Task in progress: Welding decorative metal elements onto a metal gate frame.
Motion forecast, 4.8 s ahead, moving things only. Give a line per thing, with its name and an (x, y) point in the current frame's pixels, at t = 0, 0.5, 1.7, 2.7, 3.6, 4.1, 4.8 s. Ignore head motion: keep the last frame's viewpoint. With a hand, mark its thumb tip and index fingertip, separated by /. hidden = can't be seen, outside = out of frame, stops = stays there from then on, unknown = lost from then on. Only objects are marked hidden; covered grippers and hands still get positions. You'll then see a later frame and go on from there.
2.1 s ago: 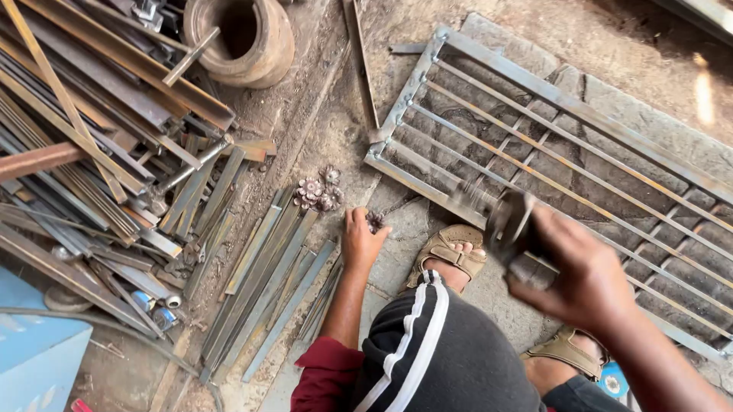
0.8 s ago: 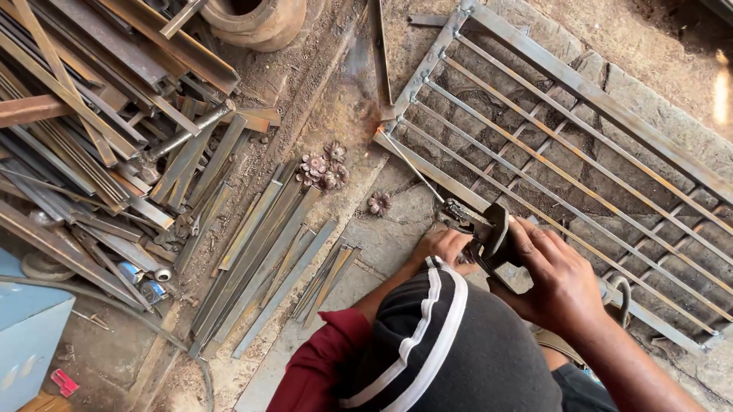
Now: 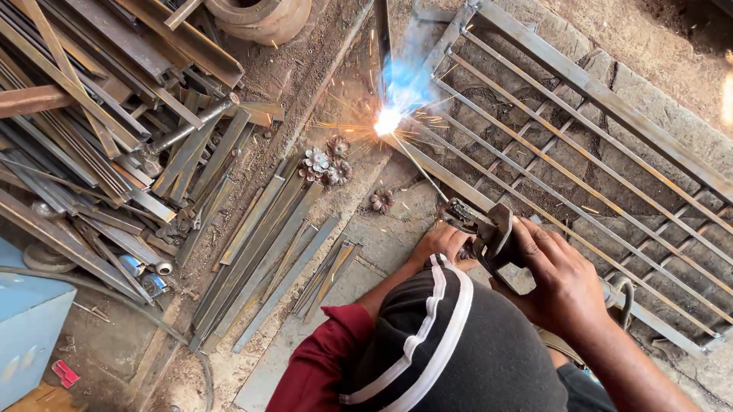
welding electrode holder with rod: (493, 236) (508, 228) (583, 180) (584, 132) (595, 131) (588, 131) (589, 153)
right hand: (494, 280)/(514, 218) (502, 278)/(530, 204) (544, 228)/(608, 170) (544, 168)/(609, 122) (553, 164)/(617, 119) (547, 165)/(614, 121) (554, 189)/(623, 143)

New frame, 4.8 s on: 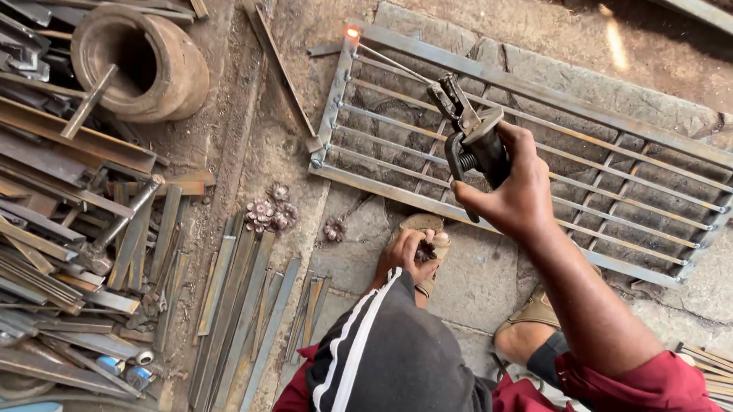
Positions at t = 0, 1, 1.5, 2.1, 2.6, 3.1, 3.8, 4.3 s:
welding electrode holder with rod: (478, 140) (670, 262) (649, 277) (659, 253) (664, 250) (643, 243) (632, 237) (623, 238)
metal flower ornament: (426, 250) (452, 153) (448, 152) (450, 151) (451, 153) (447, 153) stops
left hand: (434, 260)/(417, 237) (449, 155)/(443, 147) (441, 156)/(433, 151) (440, 155)/(426, 151) (440, 157)/(426, 152) stops
right hand: (461, 180)/(501, 122) (634, 300)/(704, 253) (625, 313)/(668, 267) (634, 300)/(685, 233) (651, 299)/(668, 234) (648, 275)/(639, 239) (649, 253)/(640, 221) (638, 254)/(621, 226)

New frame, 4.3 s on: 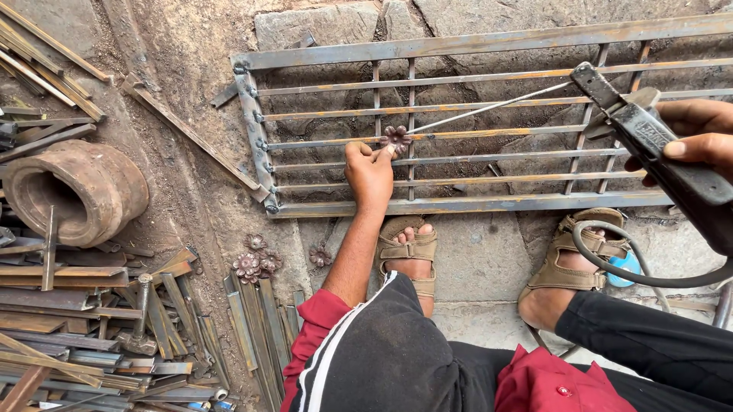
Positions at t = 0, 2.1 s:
welding electrode holder with rod: (648, 135) outside
metal flower ornament: (395, 140) (403, 77)
left hand: (388, 147)/(370, 153) (396, 102)/(370, 86)
right hand: (672, 153)/(645, 117) outside

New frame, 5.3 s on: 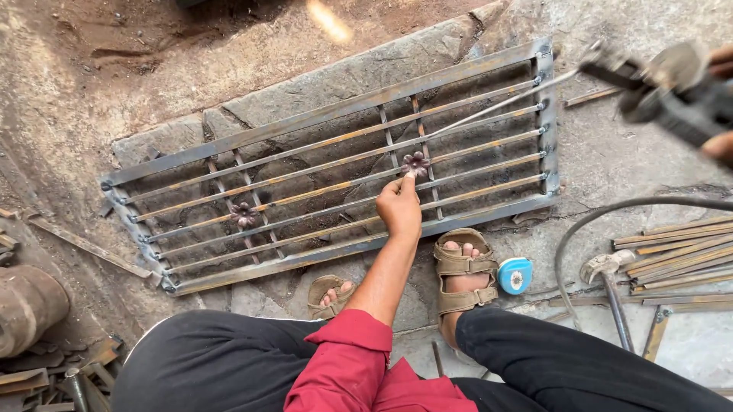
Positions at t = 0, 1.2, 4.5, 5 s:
welding electrode holder with rod: (670, 97) (635, 70) (673, 200) (706, 192)
left hand: (410, 173)/(415, 181) (408, 183)/(408, 188) (409, 188)/(408, 196) (410, 185)/(409, 194)
right hand: (682, 163)/(683, 85) (686, 98)/(647, 60) (633, 246)/(694, 189) (685, 262)/(691, 254)

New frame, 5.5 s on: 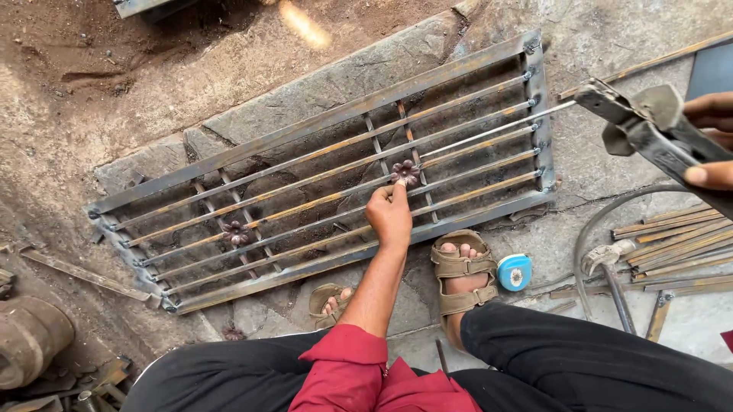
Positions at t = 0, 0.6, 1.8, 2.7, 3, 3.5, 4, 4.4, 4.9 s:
welding electrode holder with rod: (659, 135) (638, 127) (626, 119) (650, 130) (636, 132) (616, 126) (610, 115) (608, 117) (650, 128)
right hand: (680, 171)/(671, 119) (664, 142)/(647, 100) (661, 136)/(635, 90) (676, 160)/(656, 117) (665, 153)/(649, 111) (648, 137)/(631, 98) (640, 128)/(619, 90) (640, 132)/(617, 92) (670, 144)/(652, 107)

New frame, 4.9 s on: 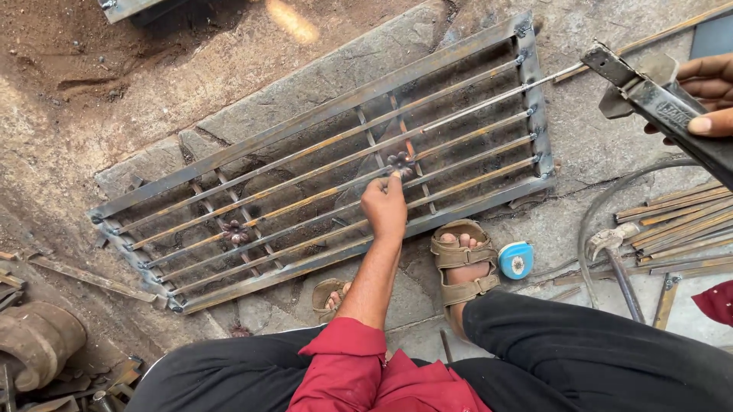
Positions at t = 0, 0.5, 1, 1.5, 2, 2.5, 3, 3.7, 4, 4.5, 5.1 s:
welding electrode holder with rod: (662, 105) (667, 106) (582, 241) (535, 256) (528, 250) (527, 249) (571, 245) (598, 238) (639, 216) (610, 166) (612, 161)
left hand: (394, 175)/(393, 182) (394, 174)/(394, 183) (393, 171)/(394, 178) (389, 165)/(389, 174) (389, 166)/(390, 174) (389, 167)/(389, 173) (388, 163)/(388, 172) (381, 159)/(382, 169) (343, 146)/(342, 151) (94, 311)/(95, 310) (110, 280)/(115, 279)
right hand: (684, 121)/(664, 83) (682, 126)/(671, 84) (597, 268)/(578, 225) (546, 280)/(532, 246) (541, 272)/(521, 240) (537, 273)/(519, 242) (572, 271)/(570, 229) (596, 266)/(596, 226) (614, 248)/(675, 201) (572, 199)/(653, 163) (572, 191)/(651, 153)

